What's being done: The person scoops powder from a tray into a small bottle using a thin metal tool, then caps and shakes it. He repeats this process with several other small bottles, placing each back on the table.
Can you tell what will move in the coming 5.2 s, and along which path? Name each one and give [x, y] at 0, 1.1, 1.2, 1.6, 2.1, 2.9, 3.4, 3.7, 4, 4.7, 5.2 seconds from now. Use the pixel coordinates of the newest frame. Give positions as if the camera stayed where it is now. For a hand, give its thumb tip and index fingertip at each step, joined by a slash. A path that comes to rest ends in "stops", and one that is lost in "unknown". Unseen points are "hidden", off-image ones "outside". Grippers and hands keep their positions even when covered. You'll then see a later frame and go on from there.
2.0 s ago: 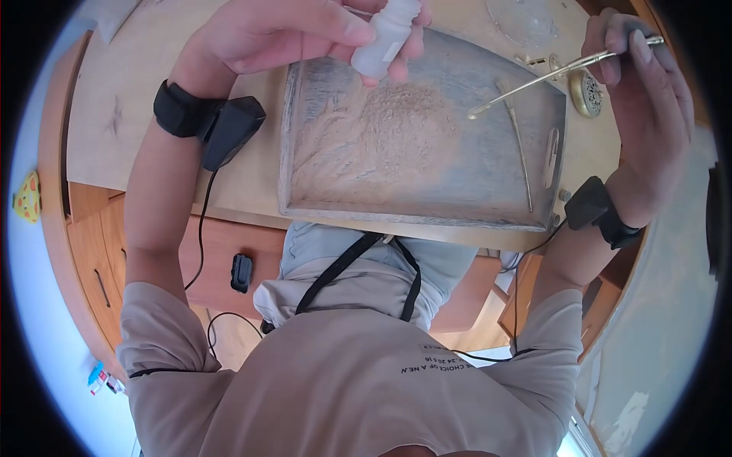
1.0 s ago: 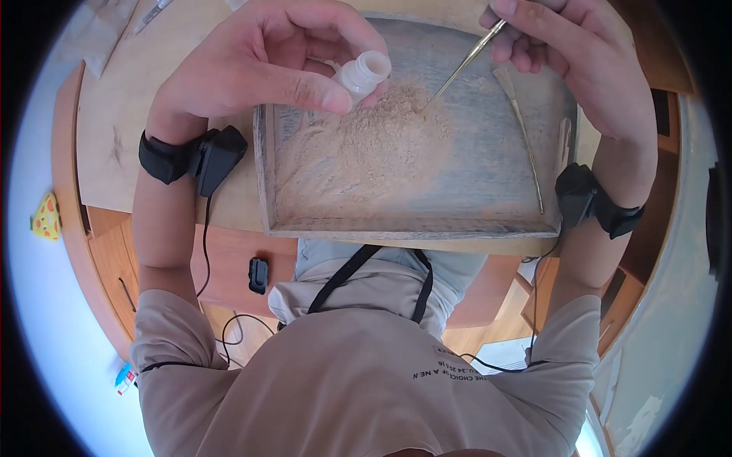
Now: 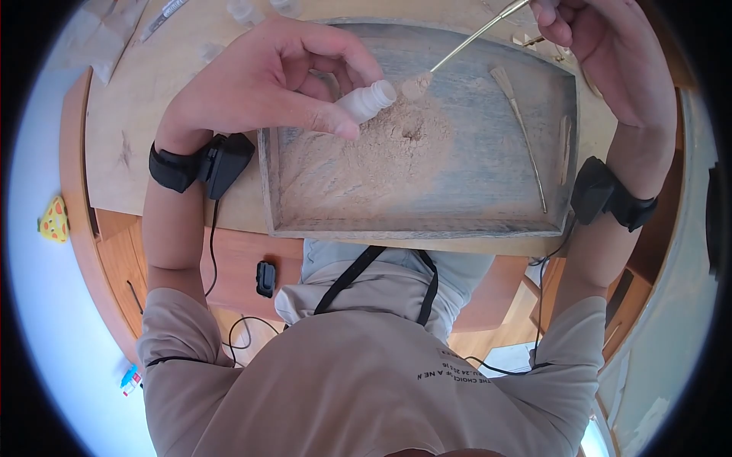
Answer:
long thin gold spoon: [480, 32] [491, 8] [508, 23] [467, 58] [497, 40] [485, 43] [476, 55] [476, 58] [498, 48] [493, 43] [480, 64]
left hand: [341, 140]/[376, 91] [341, 126]/[377, 93] [339, 125]/[374, 97] [345, 143]/[378, 91] [341, 150]/[376, 99] [344, 144]/[375, 96] [342, 139]/[377, 101] [343, 149]/[378, 98] [342, 151]/[380, 101] [349, 145]/[377, 98] [346, 142]/[378, 108]
right hand: outside outside/[580, 1] outside/[560, 3] outside/[482, 20] outside outside/[518, 17] [496, 2]/[485, 26] outside/[504, 12] outside [552, 5]/[529, 21] [503, 18]/[489, 39]

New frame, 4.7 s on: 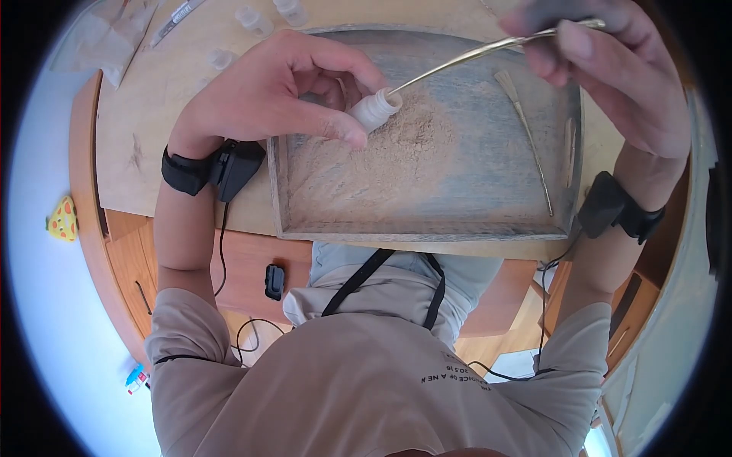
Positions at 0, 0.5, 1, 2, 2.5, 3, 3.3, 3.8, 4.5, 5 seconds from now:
long thin gold spoon: [492, 46] [480, 67] [494, 56] [501, 34] [471, 61] [499, 43] [485, 36] [507, 42] [473, 68] [485, 40]
right hand: [548, 5]/[527, 22] [500, 20]/[489, 42] outside/[529, 4] outside [499, 14]/[485, 29] outside outside [589, 4]/[564, 7] [515, 4]/[499, 20] outside

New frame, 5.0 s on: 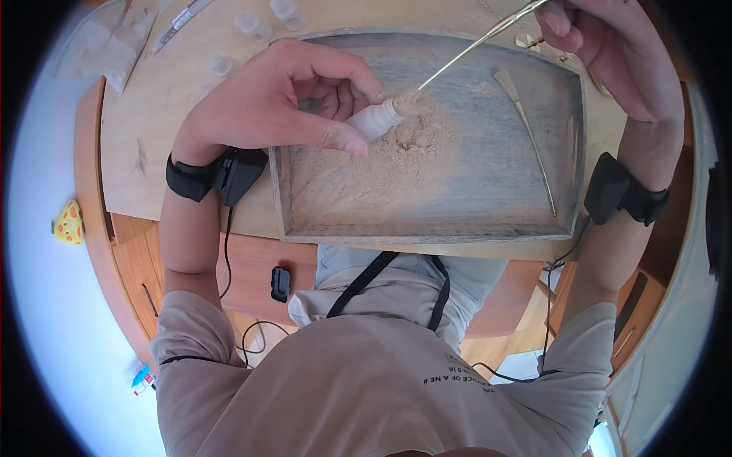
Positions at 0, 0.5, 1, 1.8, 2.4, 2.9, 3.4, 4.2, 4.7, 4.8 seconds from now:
long thin gold spoon: [480, 40] [511, 35] [475, 71] [484, 39] [517, 59] [479, 65] [485, 42] [501, 58] [484, 65] [492, 59]
left hand: [346, 161]/[373, 109] [356, 139]/[385, 99] [344, 153]/[377, 105] [350, 161]/[374, 108] [345, 151]/[378, 113] [345, 161]/[376, 111] [346, 165]/[372, 115] [346, 140]/[374, 108] [347, 163]/[377, 109] [346, 168]/[373, 114]
right hand: outside outside [508, 7]/[494, 27] outside outside/[550, 10] outside/[508, 6] outside outside/[534, 3] outside/[510, 8] outside/[524, 5]

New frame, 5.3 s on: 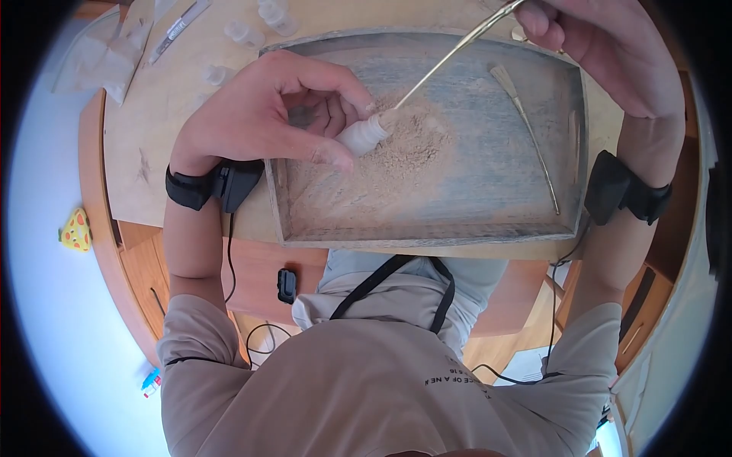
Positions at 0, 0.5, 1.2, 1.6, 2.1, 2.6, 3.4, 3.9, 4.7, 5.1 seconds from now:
small translucent plastic bottle: [363, 136] [363, 125] [362, 132] [361, 126] [363, 118] [361, 126] [357, 132] [363, 122] [359, 121] [361, 127]
long thin gold spoon: [460, 46] [475, 30] [480, 60] [467, 41] [487, 35] [460, 73] [460, 46] [477, 43] [467, 63] hidden
left hand: [336, 176]/[362, 118] [339, 161]/[367, 114] [329, 175]/[362, 111] [333, 168]/[363, 106] [338, 153]/[368, 102] [335, 166]/[361, 109] [337, 169]/[363, 115] [339, 155]/[367, 105] [337, 162]/[360, 114] [337, 168]/[361, 110]
right hand: outside outside outside outside outside outside/[481, 14] outside outside/[518, 1] outside/[491, 10] unknown

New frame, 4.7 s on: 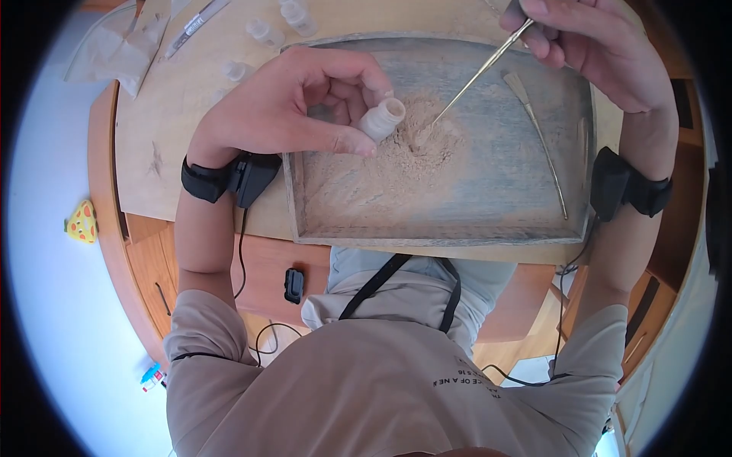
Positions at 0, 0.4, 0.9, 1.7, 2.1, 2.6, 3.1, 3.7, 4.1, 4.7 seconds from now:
long thin gold spoon: [485, 67] hidden hidden hidden [492, 67] [498, 45] [483, 65] [497, 40] [487, 43] [510, 31]

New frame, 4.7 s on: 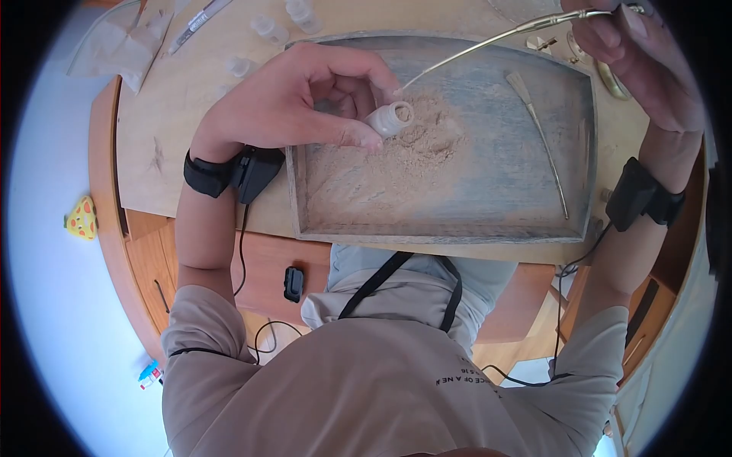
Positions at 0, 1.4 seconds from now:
long thin gold spoon: [512, 31] [508, 49]
right hand: outside outside/[533, 3]

